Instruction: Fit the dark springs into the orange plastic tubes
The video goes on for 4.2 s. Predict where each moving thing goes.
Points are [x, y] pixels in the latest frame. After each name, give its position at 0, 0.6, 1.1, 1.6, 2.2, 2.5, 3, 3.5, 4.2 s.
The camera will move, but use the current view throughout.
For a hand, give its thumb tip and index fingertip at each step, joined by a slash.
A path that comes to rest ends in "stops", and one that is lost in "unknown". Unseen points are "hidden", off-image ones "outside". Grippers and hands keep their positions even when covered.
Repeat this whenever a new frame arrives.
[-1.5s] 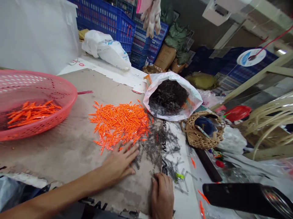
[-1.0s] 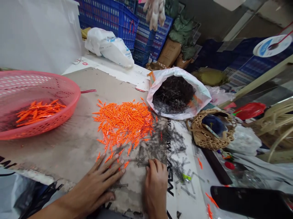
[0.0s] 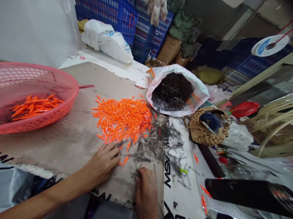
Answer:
orange plastic tube: [125, 161] [125, 165] [131, 171] [126, 177] stops
dark coil spring: hidden [137, 165] [136, 166] [140, 164] [137, 164] [135, 169] [133, 172] [135, 168] [136, 166]
left hand: [118, 159]/[118, 166] [127, 170]/[128, 174] [135, 175]/[133, 177] [132, 168]/[131, 170] [132, 168]/[136, 164] [133, 171]/[131, 178] [133, 168]/[134, 169] [132, 169]/[133, 168] [134, 168]/[135, 169]
right hand: [142, 178]/[137, 173] [139, 168]/[138, 160] [140, 164]/[137, 163] [143, 164]/[140, 162] [140, 165]/[136, 164] [140, 175]/[136, 167] [140, 172]/[137, 173] [140, 165]/[139, 163] [138, 169]/[137, 165]

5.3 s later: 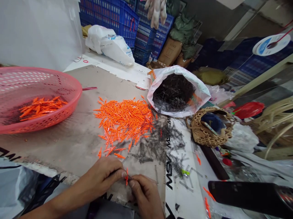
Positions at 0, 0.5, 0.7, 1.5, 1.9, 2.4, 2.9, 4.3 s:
orange plastic tube: [127, 176] [127, 177] [127, 177] [127, 175] [127, 177] [127, 175] [128, 180] [123, 171]
dark coil spring: [129, 177] hidden hidden hidden hidden [130, 184] hidden [125, 175]
left hand: [129, 171]/[121, 183] [128, 171]/[119, 184] [124, 175]/[120, 184] [119, 180]/[124, 181] [117, 159]/[108, 178] [131, 176]/[126, 183] [125, 177]/[129, 183] [124, 170]/[124, 176]
right hand: [132, 179]/[125, 183] [134, 181]/[129, 175] [134, 178]/[126, 190] [131, 181]/[123, 190] [142, 185]/[136, 176] [130, 188]/[127, 185] [141, 182]/[138, 179] [127, 180]/[122, 179]

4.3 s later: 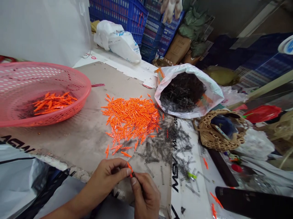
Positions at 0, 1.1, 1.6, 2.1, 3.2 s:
orange plastic tube: [130, 170] [129, 169] [113, 169] hidden [111, 156]
orange plastic tube: [126, 155] [126, 155] [126, 155] [128, 155] [123, 161]
left hand: [132, 170]/[131, 175] [131, 170]/[131, 176] [118, 160]/[116, 166] [126, 154]/[129, 156] [127, 160]/[122, 165]
right hand: [134, 179]/[130, 178] [134, 179]/[130, 176] [128, 175]/[123, 173] [131, 167]/[125, 164] [129, 170]/[126, 170]

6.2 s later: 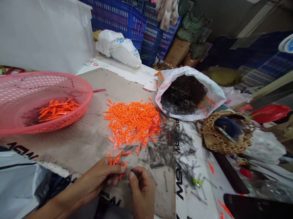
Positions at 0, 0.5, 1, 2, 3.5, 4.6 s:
orange plastic tube: [117, 159] [116, 158] [116, 159] [91, 152] [111, 163] hidden
orange plastic tube: [123, 171] [126, 167] [126, 166] [87, 154] [107, 166] hidden
orange plastic tube: hidden hidden hidden [107, 157] [122, 171] hidden
dark coil spring: [130, 171] [127, 171] [124, 176] hidden hidden hidden
left hand: [128, 169]/[125, 173] [128, 165]/[127, 168] [129, 167]/[127, 172] [105, 152]/[98, 160] [123, 169]/[121, 175] [71, 114]/[74, 108]
right hand: [132, 173]/[129, 176] [130, 174]/[127, 176] [129, 174]/[126, 177] [145, 174]/[143, 175] [127, 177]/[123, 178] [129, 164]/[124, 160]

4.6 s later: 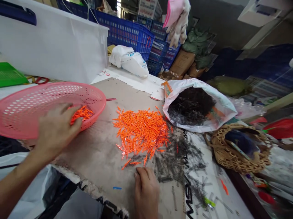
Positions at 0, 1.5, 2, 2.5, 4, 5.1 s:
orange plastic tube: [127, 163] [124, 173] [127, 171] [128, 170] [136, 176] [114, 170]
left hand: [91, 122]/[92, 116] [129, 169]/[125, 172] [131, 169]/[128, 171] [131, 169]/[128, 171] [139, 174]/[137, 180] [121, 165]/[120, 168]
right hand: [138, 174]/[134, 170] [148, 171]/[142, 167] [146, 167]/[141, 166] [147, 169]/[141, 164] [141, 184]/[136, 184] [137, 181]/[133, 179]

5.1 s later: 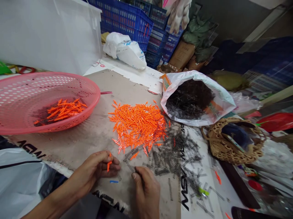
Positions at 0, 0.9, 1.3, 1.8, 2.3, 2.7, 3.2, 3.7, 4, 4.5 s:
orange plastic tube: [109, 165] [114, 147] [117, 161] [116, 162] [116, 165] [116, 166] [116, 167] [124, 156] [122, 156] [120, 156]
orange plastic tube: hidden [119, 150] [125, 170] [125, 168] [127, 167] [128, 169] [127, 174] [125, 154] hidden hidden
orange plastic tube: [134, 156] [134, 156] [134, 156] [134, 156] [134, 156] [134, 156] [134, 156] [134, 156] [135, 154] [130, 164]
dark coil spring: [131, 168] [131, 172] [129, 174] [128, 173] [125, 179] [128, 175] hidden hidden hidden hidden
left hand: [116, 159]/[115, 163] [117, 155]/[117, 156] [124, 171]/[123, 173] [126, 169]/[127, 171] [128, 170]/[128, 174] [129, 171]/[128, 176] [127, 172]/[126, 177] [135, 157]/[132, 163] [135, 156]/[135, 160] [131, 163]/[130, 166]
right hand: [133, 175]/[129, 173] [133, 177]/[127, 176] [131, 179]/[126, 178] [131, 179]/[126, 175] [130, 177]/[127, 174] [130, 177]/[126, 177] [131, 173]/[125, 188] [148, 165]/[141, 164] [149, 164]/[144, 159] [135, 174]/[133, 167]

